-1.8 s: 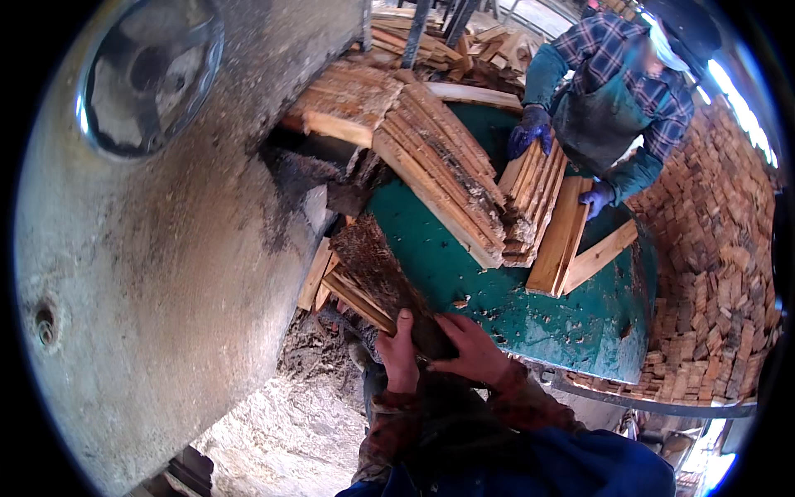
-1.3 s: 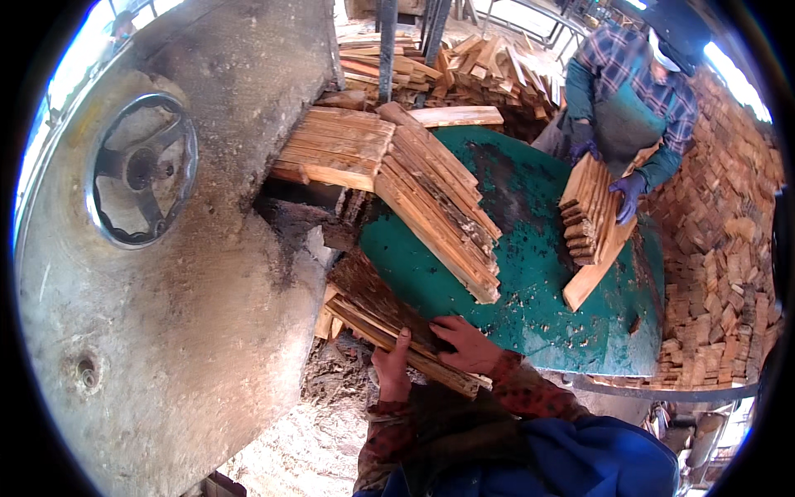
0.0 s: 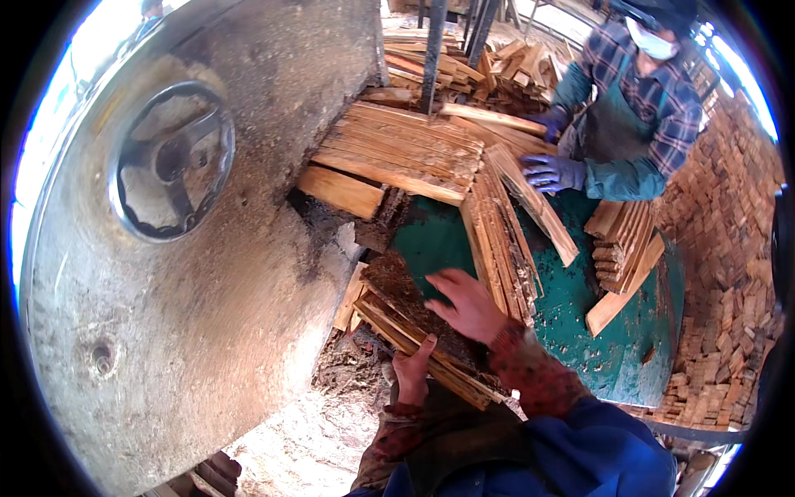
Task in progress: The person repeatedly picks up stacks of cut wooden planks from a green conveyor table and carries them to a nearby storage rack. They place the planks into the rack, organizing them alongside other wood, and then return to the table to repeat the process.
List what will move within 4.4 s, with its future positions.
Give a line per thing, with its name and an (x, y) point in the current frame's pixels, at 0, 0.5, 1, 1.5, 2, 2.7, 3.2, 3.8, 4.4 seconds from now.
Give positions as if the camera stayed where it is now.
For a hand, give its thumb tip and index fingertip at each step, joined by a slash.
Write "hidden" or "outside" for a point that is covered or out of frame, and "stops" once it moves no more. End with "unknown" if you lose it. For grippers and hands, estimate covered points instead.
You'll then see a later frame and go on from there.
bundle of bark-covered planks: (416, 333) (426, 336) (426, 330) (428, 348) (427, 334) (428, 335) (429, 345) (437, 340) (426, 339)
bark-backed wood slab: (338, 191) (319, 197) (343, 227) (424, 330) (477, 333) hidden hidden hidden hidden
narrow light wooden plank: hidden hidden hidden (559, 247) (559, 247) (575, 260) (475, 357) (485, 341) (454, 319)
left hand: (433, 338)/(420, 329) (439, 336)/(434, 338) (438, 332)/(433, 332) (410, 334)/(424, 333) (425, 335)/(418, 329) (419, 334)/(411, 329) (419, 338)/(411, 332) (424, 336)/(415, 327) (423, 350)/(419, 346)
right hand: (431, 305)/(431, 278) (365, 225)/(353, 194) (421, 248)/(416, 232) (498, 375)/(488, 363) (503, 394)/(504, 382) (559, 309)/(559, 299) (548, 359)/(544, 358) (479, 392)/(493, 356) (478, 357)/(466, 328)

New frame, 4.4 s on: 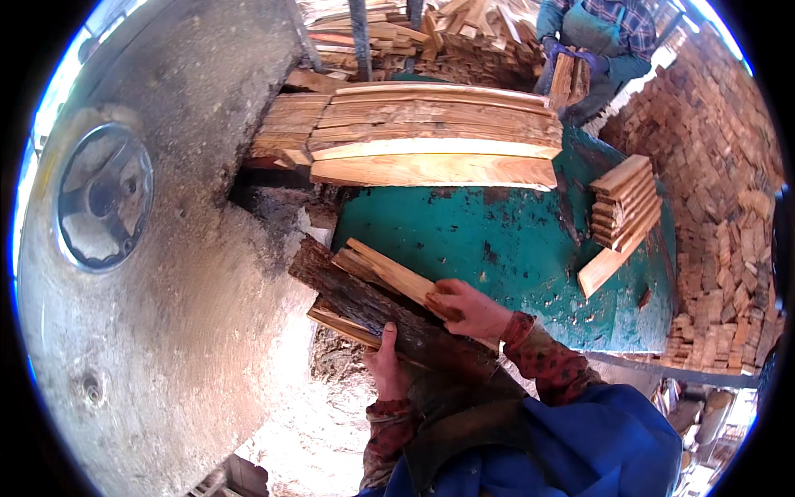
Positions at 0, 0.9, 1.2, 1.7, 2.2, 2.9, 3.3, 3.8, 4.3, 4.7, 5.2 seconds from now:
narrow light wooden plank: (416, 288) (417, 275) (418, 275) (412, 273) (421, 277) (426, 288) (427, 289) (369, 276) (430, 289) stops
dark bark slab: hidden (271, 165) (273, 165) (289, 181) (336, 221) (392, 309) hidden hidden hidden hidden hidden
thin bark-edged plank: hidden hidden hidden hidden hidden hidden hidden hidden hidden (402, 134) (418, 112)
left hand: (390, 326)/(389, 321) (405, 312)/(396, 307) (412, 312)/(399, 307) (407, 312)/(398, 308) (402, 313)/(391, 307) (391, 329)/(396, 318) (395, 326)/(396, 317) (398, 328)/(395, 317) stops
right hand: (450, 324)/(431, 296) (340, 202)/(332, 176) (312, 178)/(298, 157) (322, 190)/(316, 180) (423, 239)/(419, 225) (487, 348)/(488, 330) (437, 353)/(430, 331) (380, 294)/(368, 268) (403, 126)/(410, 117) (407, 139)/(420, 151) (459, 134)/(471, 131)

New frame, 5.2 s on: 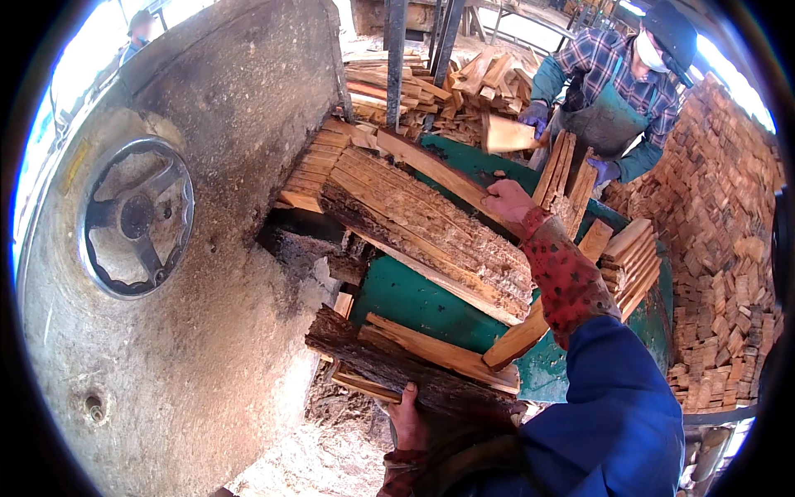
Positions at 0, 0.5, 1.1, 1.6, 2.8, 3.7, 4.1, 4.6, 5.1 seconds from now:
narrow light wooden plank: (441, 352) (447, 351) (435, 344) (445, 348) (441, 344) (425, 332) hidden hidden hidden
thin bark-edged plank: (447, 178) (402, 300) (420, 349) (417, 349) (410, 344) hidden hidden hidden hidden
wide bark-edged slab: (416, 248) (416, 248) (416, 248) (416, 248) (487, 268) (449, 305) (419, 337) (410, 334) (414, 342)
thick reddish wood slab: hidden hidden hidden hidden (306, 260) (306, 260) (306, 260) (322, 263) (405, 325)
right hand: (484, 202)/(494, 200) (486, 339)/(487, 331) (499, 383)/(500, 372) (540, 385)/(542, 377) (511, 335)/(513, 311) (517, 341)/(507, 323) (428, 316)/(426, 299) (378, 276)/(379, 257) (482, 351)/(479, 330)

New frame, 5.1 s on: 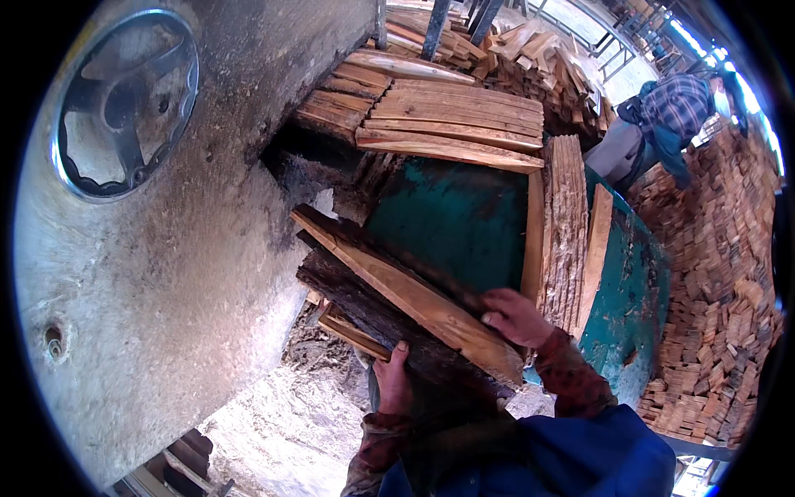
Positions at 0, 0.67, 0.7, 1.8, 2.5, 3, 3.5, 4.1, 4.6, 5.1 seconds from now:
bundle of bark-covered planks: (404, 311) (399, 320) (397, 322) (516, 441) outside outside outside outside outside (602, 494)
wide bark-edged slab: (410, 296) (404, 297) (404, 299) (486, 388) (557, 488) (575, 495) (592, 496) (608, 494) (601, 495) (581, 487)
left hand: (402, 345)/(400, 333) (368, 335)/(382, 323) (367, 337)/(382, 325) (439, 446)/(452, 418) (554, 495)/(546, 483) (585, 496)/(575, 492) outside/(591, 496) (620, 491)/(612, 490) (618, 492)/(610, 491) (602, 486)/(595, 483)
right hand: (484, 318)/(484, 294) (435, 343)/(440, 322) (433, 348)/(439, 325) outside/(506, 459) outside outside outside outside outside (596, 495)/(586, 495)

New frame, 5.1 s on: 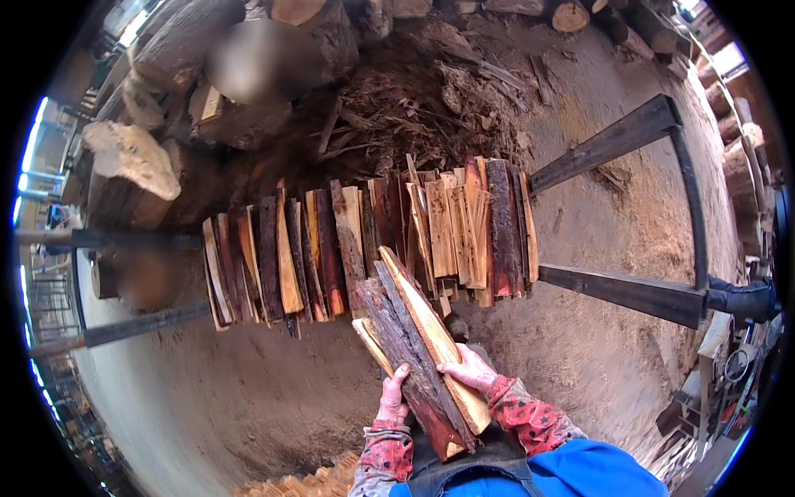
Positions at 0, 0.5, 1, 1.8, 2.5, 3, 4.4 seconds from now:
bundle of bark-covered planks: (419, 352) (379, 265) (399, 239) (397, 244) (397, 244) (397, 244) hidden
wide bark-edged slab: (435, 338) (396, 265) hidden hidden hidden hidden hidden
left hand: (405, 366)/(411, 359) (370, 285)/(372, 283) (392, 271)/(374, 263) (390, 270)/(382, 255) (385, 356)/(379, 349) (445, 383)/(437, 381) (575, 420)/(573, 406)
right hand: (439, 367)/(449, 348) (397, 298)/(408, 286) (399, 307)/(410, 290) (440, 397)/(450, 391) (453, 421)/(459, 414) (484, 461)/(483, 457) outside

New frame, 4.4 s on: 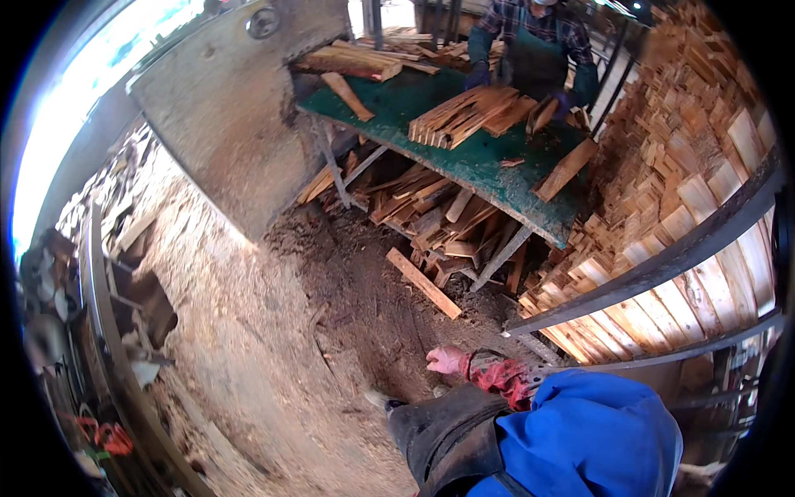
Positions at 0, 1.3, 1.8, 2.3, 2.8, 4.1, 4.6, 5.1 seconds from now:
light wooden plank: (348, 96) (348, 96) (345, 92) (323, 101) (326, 117) (324, 110) (320, 105) (313, 109)
light wooden plank with bark: hidden (363, 66) (363, 66) (363, 66) (363, 66) (359, 73) (333, 69) (305, 79)
left hand: (417, 474)/(411, 474) (298, 341)/(303, 348) (274, 238)/(277, 244) (312, 130)/(318, 136) (324, 125)/(325, 129) (329, 124)/(331, 131) stops
right hand: (427, 370)/(428, 360) (355, 142)/(359, 129) (366, 132)/(372, 117) (333, 151)/(344, 140) (405, 115)/(426, 110) (392, 120)/(401, 107) (371, 127)/(382, 117) (336, 123)/(346, 114)

